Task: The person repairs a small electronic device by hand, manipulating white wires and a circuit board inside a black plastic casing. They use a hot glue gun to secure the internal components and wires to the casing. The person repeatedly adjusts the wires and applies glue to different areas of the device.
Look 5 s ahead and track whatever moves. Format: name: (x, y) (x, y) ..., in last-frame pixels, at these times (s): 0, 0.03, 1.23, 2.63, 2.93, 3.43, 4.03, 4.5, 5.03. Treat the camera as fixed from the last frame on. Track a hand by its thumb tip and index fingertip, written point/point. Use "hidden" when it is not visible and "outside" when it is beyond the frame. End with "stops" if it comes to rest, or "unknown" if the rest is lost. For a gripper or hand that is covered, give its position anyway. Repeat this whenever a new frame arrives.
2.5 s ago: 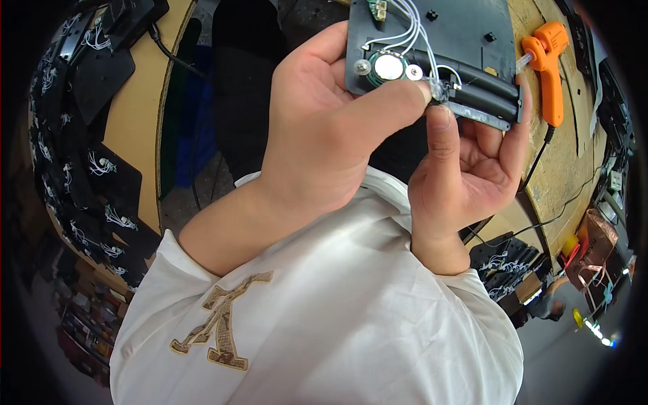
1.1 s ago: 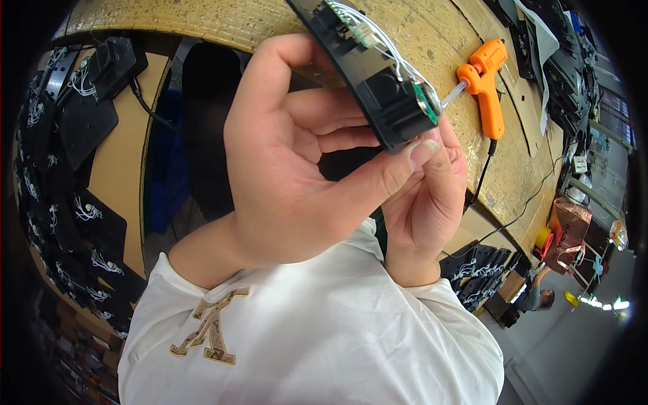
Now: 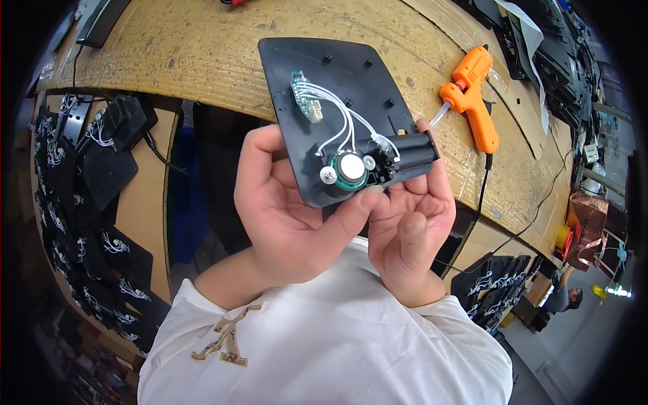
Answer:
black plastic casing with circuit board and white wires: (342, 116) (343, 116) (331, 83) (397, 70) (389, 78) (463, 68) (394, 68) (394, 68) (428, 51)
orange hot glue gun: (468, 91) (468, 91) (468, 91) (468, 91) (468, 91) (468, 91) (474, 106) (495, 117) (516, 129)
left hand: (369, 197)/(309, 131) (369, 196)/(309, 130) (364, 188)/(335, 147) (427, 80)/(450, 66) (417, 90)/(440, 81) (458, 46)/(470, 39) (447, 13)/(458, 3) (432, 6)/(442, 0) outside
right hand: (387, 215)/(423, 123) (390, 212)/(422, 123) (409, 179)/(424, 164) (470, 121)/(472, 107) (468, 121)/(471, 106) (528, 88)/(519, 93) (485, 151)/(498, 126) (465, 118)/(481, 67) (452, 79)/(467, 28)

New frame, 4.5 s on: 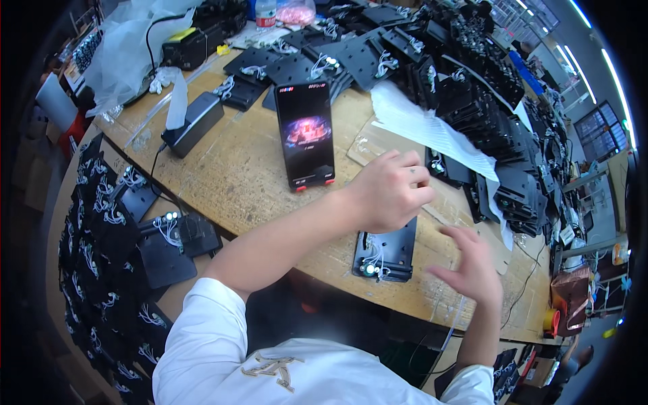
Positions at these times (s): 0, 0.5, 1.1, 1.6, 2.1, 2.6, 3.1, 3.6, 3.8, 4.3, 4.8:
black plastic casing with circuit board and white wires: (387, 246) (411, 227) (429, 203) stops
orange hot glue gun: (459, 256) (480, 257) stops
left hand: (414, 202)/(421, 198) (429, 181)/(425, 182) (434, 246)/(427, 249) (430, 254)/(424, 254) (428, 254)/(423, 253) (428, 252)/(421, 252) (427, 250)/(421, 251) (433, 250)/(423, 252) (432, 249)/(424, 252) (435, 252)/(427, 254) (433, 202)/(432, 225)
right hand: (433, 268)/(446, 231) (427, 240)/(441, 198) (435, 251)/(450, 237) (433, 256)/(452, 240) (427, 259)/(441, 252) (428, 258)/(442, 249) (428, 259)/(441, 250) (430, 258)/(445, 248) (429, 258)/(441, 249) (431, 255)/(445, 252) (450, 285)/(455, 281)

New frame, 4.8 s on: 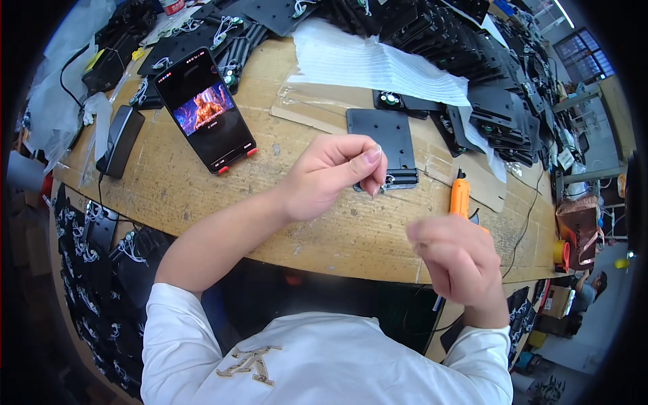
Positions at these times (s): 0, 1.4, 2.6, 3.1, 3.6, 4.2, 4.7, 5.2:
black plastic casing with circuit board and white wires: (385, 142) (385, 142) (385, 142) (385, 142) (385, 142) (395, 150) (403, 134) (399, 150)
left hand: (374, 150)/(381, 179) (394, 203)/(390, 215) (395, 238)/(398, 222) (392, 236)/(391, 224) (385, 186)/(382, 174) (359, 129)/(355, 124) (375, 148)/(383, 162) (389, 176)/(389, 183)
right hand: (421, 252)/(425, 249) (404, 192)/(401, 184) (402, 222)/(418, 218) (398, 222)/(410, 202) (428, 193)/(397, 170) (418, 200)/(412, 170) (414, 194)/(423, 163) (394, 201)/(409, 183)

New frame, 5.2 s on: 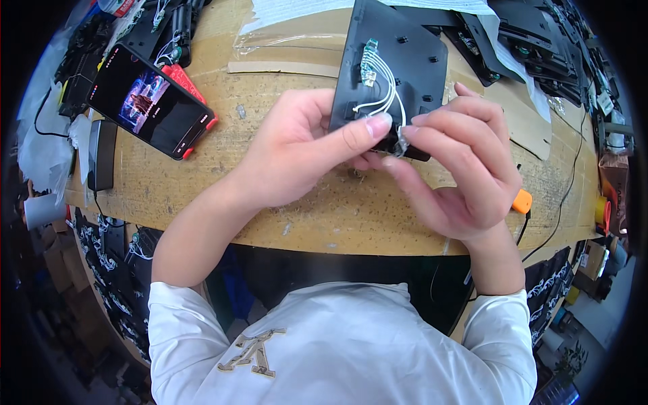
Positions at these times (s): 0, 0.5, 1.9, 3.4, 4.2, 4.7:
black plastic casing with circuit board and white wires: (393, 79) (377, 85) (385, 143) (374, 163) (370, 154) (365, 160)
left hand: (381, 120)/(388, 129) (357, 101)/(345, 118) (364, 148)/(374, 139) (372, 155)/(370, 141) (363, 143)/(363, 130) (368, 146)/(366, 134)
right hand: (400, 155)/(415, 128) (422, 119)/(429, 108) (409, 158)/(404, 139) (393, 164)/(388, 132) (408, 149)/(403, 142) (384, 167)/(385, 150)

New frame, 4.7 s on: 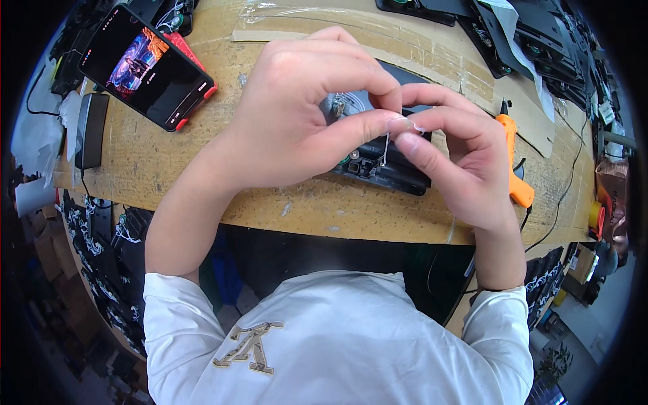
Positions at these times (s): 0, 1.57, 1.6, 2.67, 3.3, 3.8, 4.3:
black plastic casing with circuit board and white wires: (379, 137) (388, 135) (386, 135) (395, 118) stops
left hand: (383, 121)/(383, 108) (389, 125)/(403, 110) (388, 126)/(404, 111) (380, 138)/(391, 116) (366, 142)/(391, 121) (355, 150)/(393, 129) (369, 140)/(391, 122)
right hand: (397, 146)/(399, 129) (420, 137)/(410, 124) (423, 137)/(411, 124) (418, 139)/(407, 127) (405, 148)/(403, 127) (412, 150)/(411, 139) (413, 146)/(405, 133)

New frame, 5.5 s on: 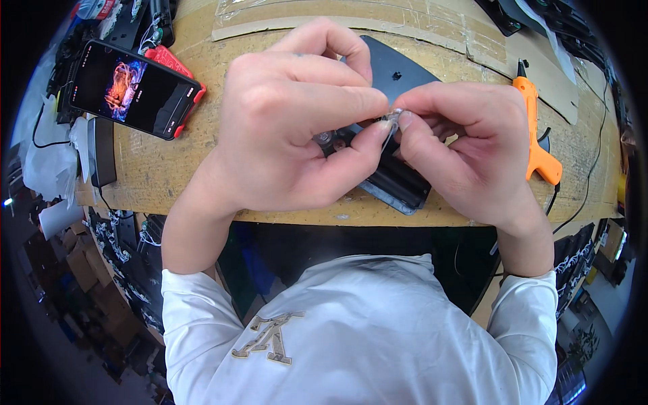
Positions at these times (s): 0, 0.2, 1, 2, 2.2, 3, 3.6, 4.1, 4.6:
black plastic casing with circuit board and white wires: (383, 122) (382, 121) (365, 107) hidden hidden outside outside outside (339, 371)
left hand: (358, 125)/(375, 108) (357, 124)/(374, 107) (381, 105)/(378, 53) unknown
right hand: (407, 118)/(399, 115) (409, 114)/(396, 114) (416, 90)/(412, 73) unknown

